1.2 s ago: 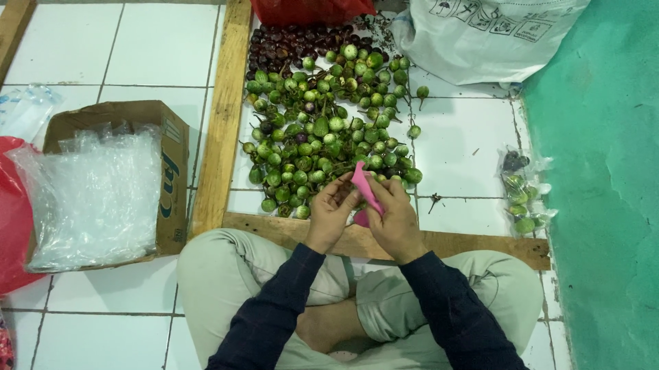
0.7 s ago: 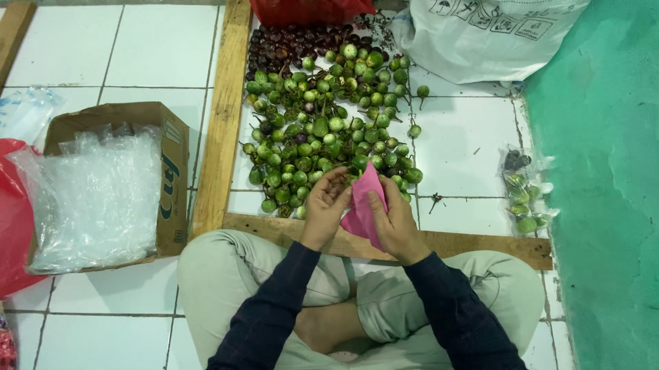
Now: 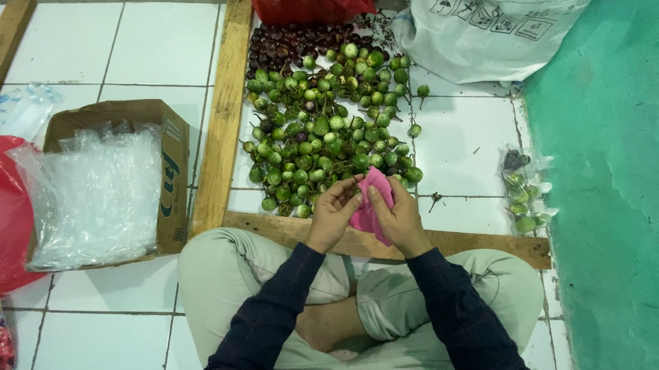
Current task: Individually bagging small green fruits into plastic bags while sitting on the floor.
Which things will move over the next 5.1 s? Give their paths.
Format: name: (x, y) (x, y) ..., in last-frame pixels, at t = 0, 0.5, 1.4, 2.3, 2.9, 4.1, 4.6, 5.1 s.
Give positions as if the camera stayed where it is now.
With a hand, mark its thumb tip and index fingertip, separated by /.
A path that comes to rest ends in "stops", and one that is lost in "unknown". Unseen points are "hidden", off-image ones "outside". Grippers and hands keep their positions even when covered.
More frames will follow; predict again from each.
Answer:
pink cloth: (373, 201) (372, 203) (373, 219) (425, 185) (437, 181) (435, 181) (409, 185) (389, 189)
small pale green fruit with stem: hidden hidden (370, 196) (339, 231) (348, 244) (354, 242) stops
small round green fruit: hidden hidden hidden hidden hidden hidden (362, 201) (376, 209)
left hand: (364, 197)/(361, 178) (360, 198)/(358, 171) (368, 197)/(368, 188) (350, 238)/(338, 236) (348, 232)/(334, 227) (373, 204)/(359, 188) (384, 203)/(377, 185) (382, 216)/(380, 197)
right hand: (370, 186)/(372, 191) (362, 190)/(372, 196) (376, 192)/(366, 203) (420, 164)/(417, 169) (436, 158)/(430, 162) (437, 159)/(433, 170) (405, 173)/(405, 172) (378, 186)/(381, 187)

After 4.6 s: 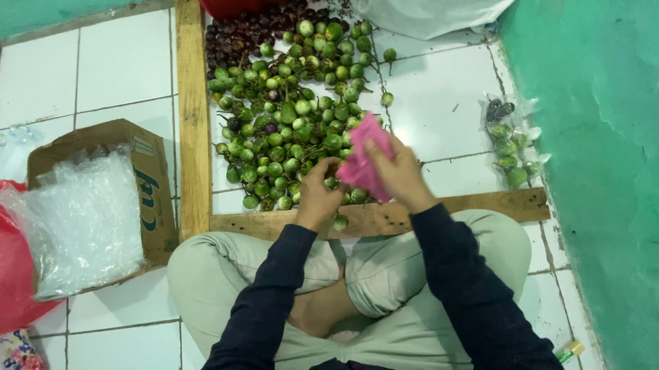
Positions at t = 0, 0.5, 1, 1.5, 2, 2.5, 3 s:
pink cloth: (367, 158) (352, 165) (348, 170) (342, 171) (326, 183) (320, 191) (338, 182)
small round green fruit: (331, 183) (339, 188) (312, 169) hidden hidden hidden (324, 174)
left hand: (352, 181)/(343, 163) (346, 195)/(340, 176) (310, 175)/(306, 164) (326, 178)/(330, 173) (310, 179)/(329, 177) (304, 177)/(321, 191) (319, 181)/(319, 167)
right hand: (358, 147)/(363, 145) (339, 165)/(345, 165) (345, 144)/(335, 173) (328, 168)/(330, 173) (326, 178)/(326, 185) (312, 192)/(318, 192) (335, 169)/(333, 184)

